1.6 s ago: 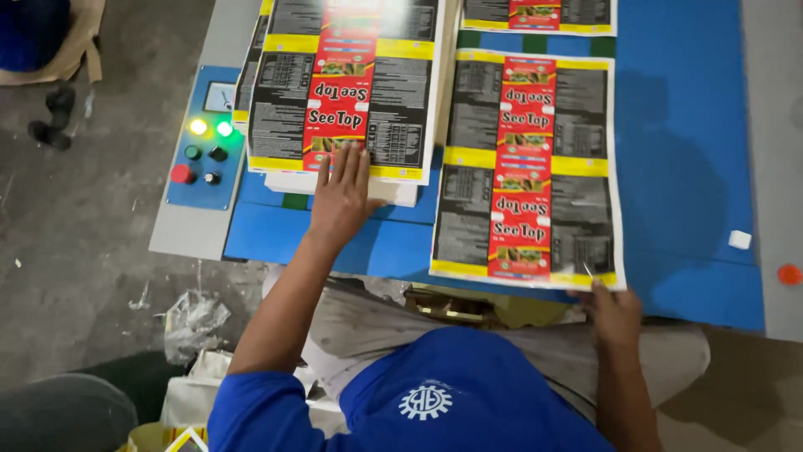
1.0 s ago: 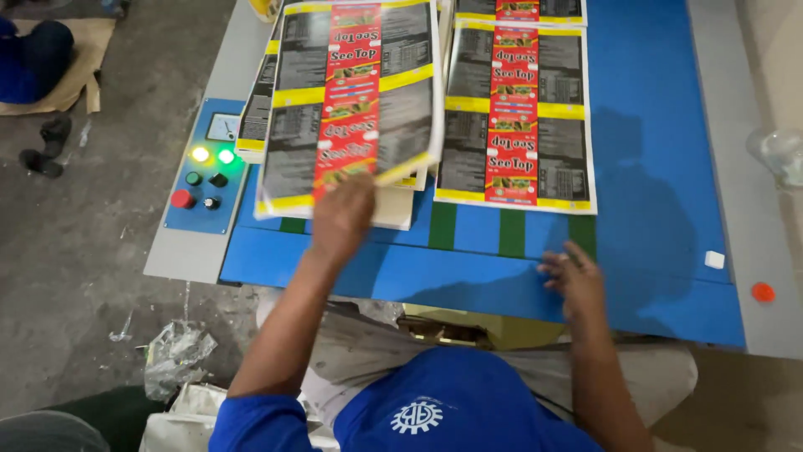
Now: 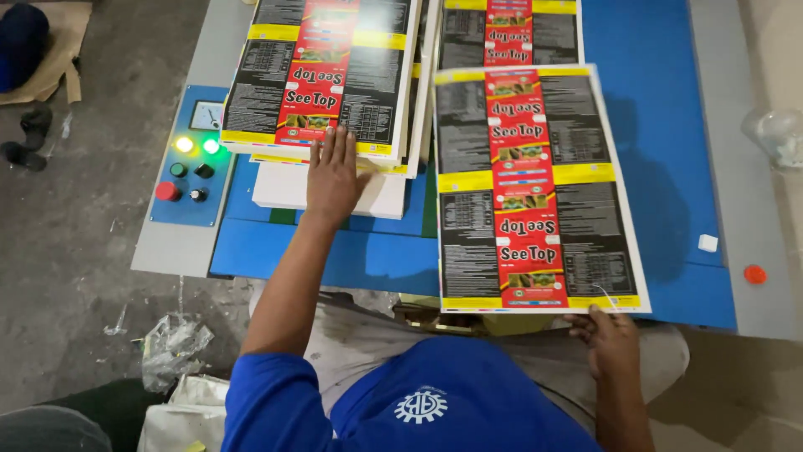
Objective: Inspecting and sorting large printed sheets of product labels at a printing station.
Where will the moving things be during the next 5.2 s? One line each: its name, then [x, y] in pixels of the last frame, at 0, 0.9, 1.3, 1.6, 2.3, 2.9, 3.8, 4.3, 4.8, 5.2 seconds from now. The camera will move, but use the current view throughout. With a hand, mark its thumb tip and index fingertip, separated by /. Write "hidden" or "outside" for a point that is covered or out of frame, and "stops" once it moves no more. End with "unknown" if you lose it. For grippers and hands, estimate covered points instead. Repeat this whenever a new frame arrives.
printed See Top label sheet: [522, 178] [499, 110] [507, 66] [507, 66] [507, 66] [507, 66] [507, 66] hidden hidden hidden
printed See Top label sheet: [325, 38] [322, 54] [353, 97] [416, 155] [495, 183] [493, 151] outside stops
printed See Top label sheet: hidden hidden [320, 32] [320, 32] [320, 32] [315, 35] [320, 43] [446, 133] [504, 158] [500, 91]
left hand: [375, 173]/[347, 133] [342, 166]/[344, 170] [400, 215]/[399, 209] [478, 281]/[479, 260] [374, 181]/[340, 139] [338, 148]/[337, 139] [336, 134]/[337, 128] [436, 219]/[439, 206] [358, 157]/[350, 141] [347, 151]/[349, 152]
right hand: [593, 308]/[588, 301] [545, 196]/[542, 193] [519, 255]/[513, 242] [496, 261]/[487, 252] [581, 302]/[574, 298] [571, 263]/[565, 264] [523, 207]/[527, 193] [513, 239]/[513, 232] [555, 251]/[553, 246] [541, 159]/[540, 154]

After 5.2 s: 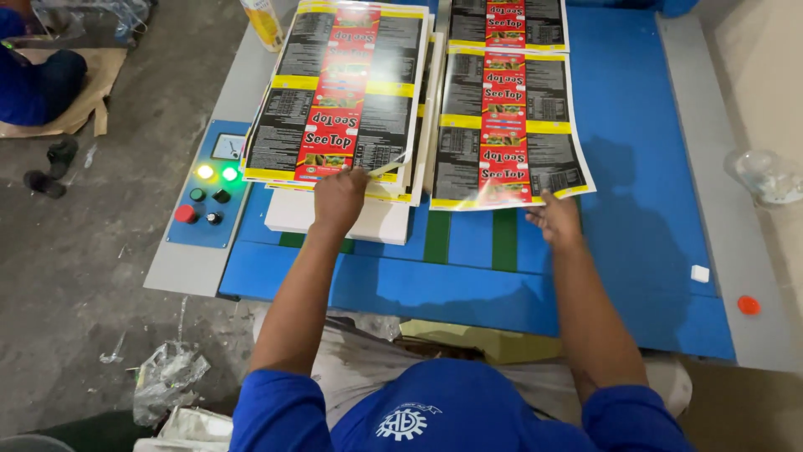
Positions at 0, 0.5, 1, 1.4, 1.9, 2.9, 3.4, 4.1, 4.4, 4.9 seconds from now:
printed See Top label sheet: [504, 126] [500, 79] [500, 79] [500, 79] [500, 79] [500, 79] hidden hidden hidden hidden
printed See Top label sheet: [343, 85] [377, 121] [469, 167] [505, 190] [501, 139] outside outside outside outside hidden
printed See Top label sheet: hidden [341, 76] [341, 76] [341, 76] [340, 73] [386, 82] [495, 144] [505, 99] [519, 58] [519, 58]
printed See Top label sheet: hidden hidden hidden hidden hidden [344, 77] [344, 77] [344, 77] [348, 87] [439, 148]
left hand: [361, 179]/[362, 180] [429, 230]/[436, 218] [422, 209]/[418, 197] [386, 188]/[377, 167] [371, 174]/[372, 176] [442, 224]/[447, 207] [408, 195]/[402, 166] [378, 188]/[380, 183] [379, 184]/[380, 179] [488, 276]/[491, 258]
right hand: [543, 190]/[542, 185] [505, 254]/[499, 241] [556, 282]/[551, 277] [578, 297]/[570, 293] [565, 233]/[559, 227] [485, 235]/[479, 224] [562, 275]/[553, 275] [567, 198]/[559, 200] [556, 220]/[559, 210] [510, 269]/[501, 266]

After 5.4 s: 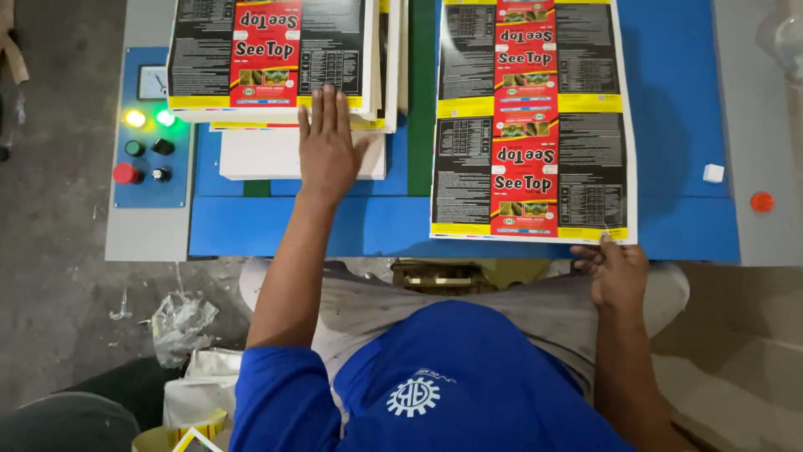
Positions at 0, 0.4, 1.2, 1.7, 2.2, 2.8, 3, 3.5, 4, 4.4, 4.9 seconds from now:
printed See Top label sheet: [526, 105] [517, 63] outside outside outside outside outside hidden hidden hidden hidden
printed See Top label sheet: [269, 25] [269, 25] outside outside [481, 65] outside outside stops
printed See Top label sheet: hidden hidden hidden outside outside outside outside [421, 111] [506, 122] [488, 62] [486, 4]
printed See Top label sheet: hidden hidden hidden hidden hidden hidden outside outside outside outside [323, 29]
left hand: [369, 136]/[339, 94] [342, 114]/[341, 109] [335, 122]/[335, 113] [465, 204]/[466, 182] [346, 128]/[322, 93] [326, 116]/[324, 122] [369, 138]/[368, 123] [425, 187]/[425, 177] [333, 120]/[330, 93] [334, 120]/[330, 116] [425, 182]/[425, 168]
right hand: [604, 236]/[598, 229] [600, 191]/[593, 190] [562, 49]/[552, 55] [478, 182]/[466, 189] [578, 212]/[569, 206] [559, 118]/[553, 119] [529, 172]/[528, 160] [540, 222]/[533, 225] [599, 239]/[591, 234] [565, 158]/[557, 159] [500, 209]/[495, 193]

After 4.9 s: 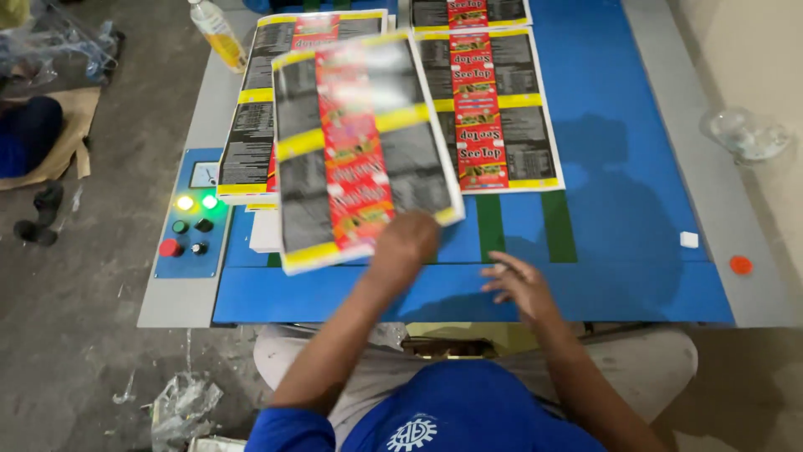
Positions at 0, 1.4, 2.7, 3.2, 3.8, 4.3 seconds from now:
printed See Top label sheet: [353, 132] [486, 148] [463, 44] stops
printed See Top label sheet: [257, 107] [257, 107] [336, 126] [468, 167] [478, 123] [462, 43]
printed See Top label sheet: hidden hidden [249, 123] [249, 123] [308, 84] [313, 102]
right hand: [503, 266]/[498, 251] [569, 238]/[566, 239] [476, 266]/[468, 251] [559, 274]/[556, 268] [548, 205]/[545, 203] [509, 225]/[506, 214]

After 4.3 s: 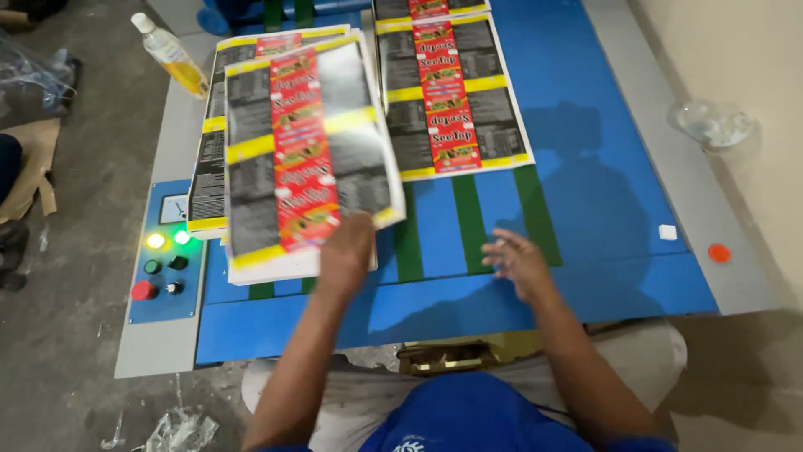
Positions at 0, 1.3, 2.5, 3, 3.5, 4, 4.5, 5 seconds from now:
printed See Top label sheet: [301, 136] [468, 160] [451, 64] [451, 64] [451, 64] [451, 64] hidden hidden
printed See Top label sheet: [211, 144] [297, 114] [481, 213] [456, 179] [488, 114] stops
printed See Top label sheet: hidden hidden [298, 115] [294, 110] [318, 130] [420, 199] [492, 223] [459, 193]
left hand: [367, 239]/[369, 222] [336, 208]/[336, 204] [368, 229]/[338, 197] [335, 209]/[335, 206] [368, 231]/[371, 218] [433, 281]/[430, 262] [359, 212]/[342, 193] [342, 206]/[344, 205]
right hand: [499, 243]/[495, 232] [550, 233]/[546, 233] [589, 306]/[583, 298] [560, 258]/[555, 254] [538, 264]/[540, 251] [511, 296]/[502, 293] [607, 327]/[601, 319] [571, 257]/[564, 255]

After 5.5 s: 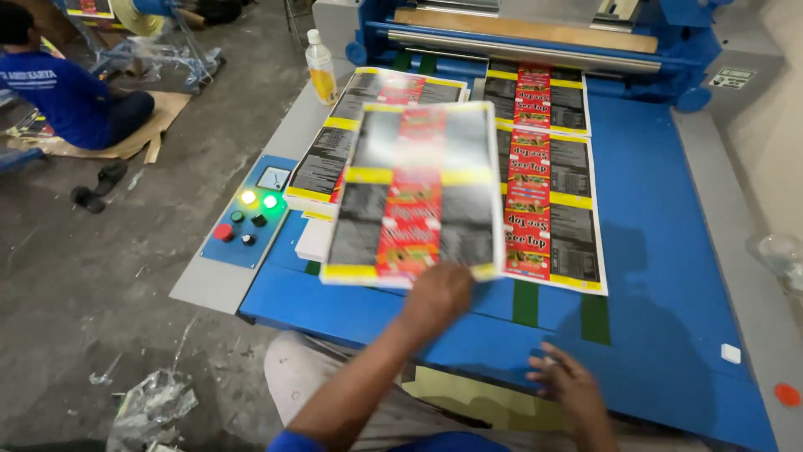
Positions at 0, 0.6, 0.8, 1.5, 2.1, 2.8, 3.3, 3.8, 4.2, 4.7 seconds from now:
printed See Top label sheet: [415, 178] [485, 257] [547, 293] [527, 249] [605, 186] [605, 186] [605, 186] [605, 186] [605, 186] hidden
printed See Top label sheet: [336, 138] [336, 138] [336, 138] [393, 139] [421, 155] [539, 255] [548, 273] [545, 215] [604, 177] [604, 177]
printed See Top label sheet: hidden hidden hidden hidden [392, 128] [392, 128] [392, 128] [393, 126] [431, 173] [485, 237]
left hand: [465, 292]/[464, 283] [406, 272]/[406, 255] [427, 252]/[414, 214] [408, 220]/[409, 219] [422, 237]/[425, 234] [410, 238]/[406, 213] [388, 220]/[391, 213] [387, 209]/[387, 211] [451, 281]/[453, 273] [437, 258]/[439, 240]
right hand: [551, 360]/[546, 347] [593, 394]/[591, 389] [644, 440]/[643, 427] [603, 340]/[601, 330] [549, 337]/[553, 320] [591, 394]/[585, 384] [604, 404]/[597, 396] [581, 307]/[574, 304] [507, 343]/[503, 327] [563, 374]/[555, 363]

